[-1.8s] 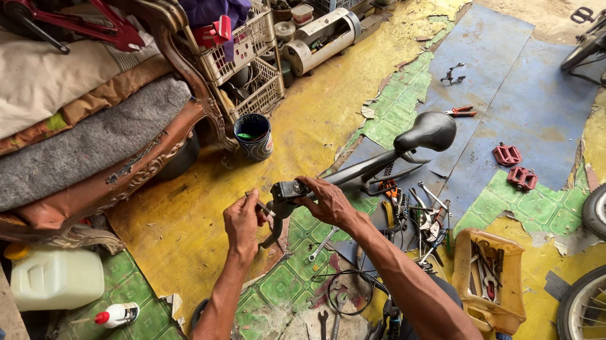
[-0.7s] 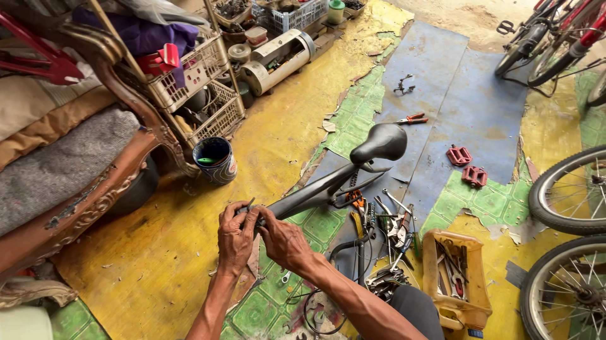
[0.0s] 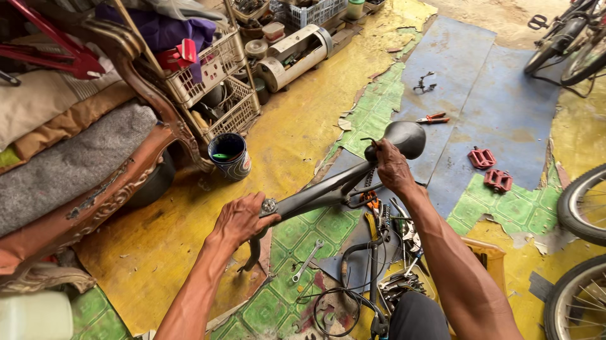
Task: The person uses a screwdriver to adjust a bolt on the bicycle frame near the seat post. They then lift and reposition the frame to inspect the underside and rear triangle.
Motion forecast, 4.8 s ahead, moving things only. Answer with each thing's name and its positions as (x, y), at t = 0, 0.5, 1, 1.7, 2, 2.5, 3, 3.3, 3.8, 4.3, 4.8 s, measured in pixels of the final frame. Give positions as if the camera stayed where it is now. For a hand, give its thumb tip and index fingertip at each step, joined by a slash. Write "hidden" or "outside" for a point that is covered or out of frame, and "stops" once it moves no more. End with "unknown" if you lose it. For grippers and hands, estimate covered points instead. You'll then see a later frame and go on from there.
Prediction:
small L-shaped hex key: (369, 141) (370, 136) (368, 138) (400, 179) hidden hidden hidden hidden hidden hidden hidden
left hand: (279, 218)/(258, 207) (280, 219)/(261, 209) (279, 218)/(261, 209) (277, 217)/(260, 208) (278, 214)/(261, 204) (267, 217)/(252, 208) (265, 214)/(252, 207) (274, 214)/(263, 205) (295, 220)/(289, 207) (297, 230)/(289, 218) (283, 225)/(272, 213)
right hand: (379, 148)/(377, 146) (379, 147)/(378, 143) (377, 149)/(376, 143) (402, 182)/(401, 180) (410, 240)/(402, 239) (415, 278)/(417, 275) (408, 246)/(407, 247) (405, 230)/(405, 225) (429, 224)/(435, 214) (430, 194)/(446, 188) (430, 139)/(422, 144)

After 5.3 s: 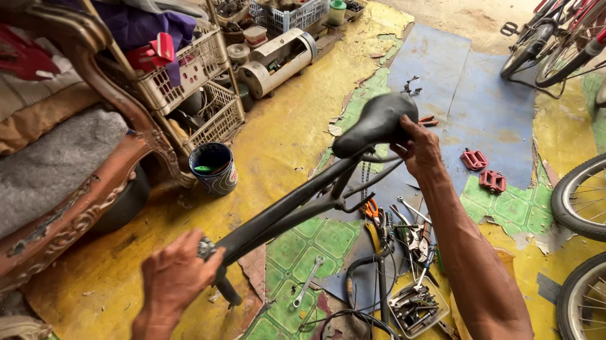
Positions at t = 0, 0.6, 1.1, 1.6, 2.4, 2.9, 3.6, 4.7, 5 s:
black bicycle frame with saddle: (308, 192) (257, 206) (235, 212) (237, 229) (174, 263) (193, 249) (199, 241) (229, 227) (266, 200)
left hand: (221, 252)/(198, 253) (265, 241)/(223, 194) (257, 208)/(227, 207) (258, 236)/(230, 232) (195, 263)/(162, 264) (160, 234)/(167, 211) (157, 213)/(183, 223) (243, 249)/(219, 226) (285, 212)/(267, 202)
right hand: (406, 117)/(401, 118) (352, 102)/(345, 99) (393, 160)/(394, 149) (371, 175)/(371, 193) (337, 177)/(338, 206) (351, 172)/(352, 202) (351, 157)/(351, 181) (355, 149)/(359, 170) (360, 153)/(356, 164)

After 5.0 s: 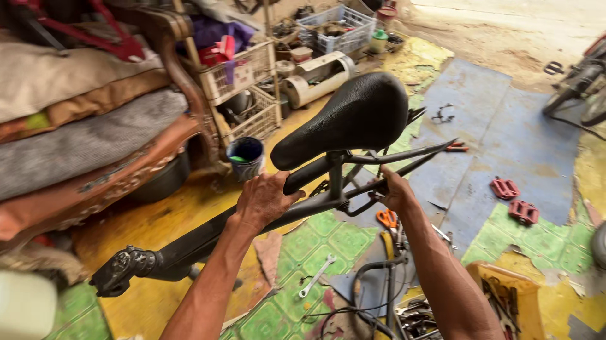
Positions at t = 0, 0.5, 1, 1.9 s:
black bicycle frame with saddle: (289, 187) (314, 193) (337, 210) (338, 207)
left hand: (304, 194)/(289, 185) (322, 200)/(309, 190) (338, 215)/(332, 206) (336, 207)/(331, 203)
right hand: (383, 160)/(378, 170) (381, 189)/(367, 202) (416, 193)/(397, 206) (404, 159)/(419, 131)

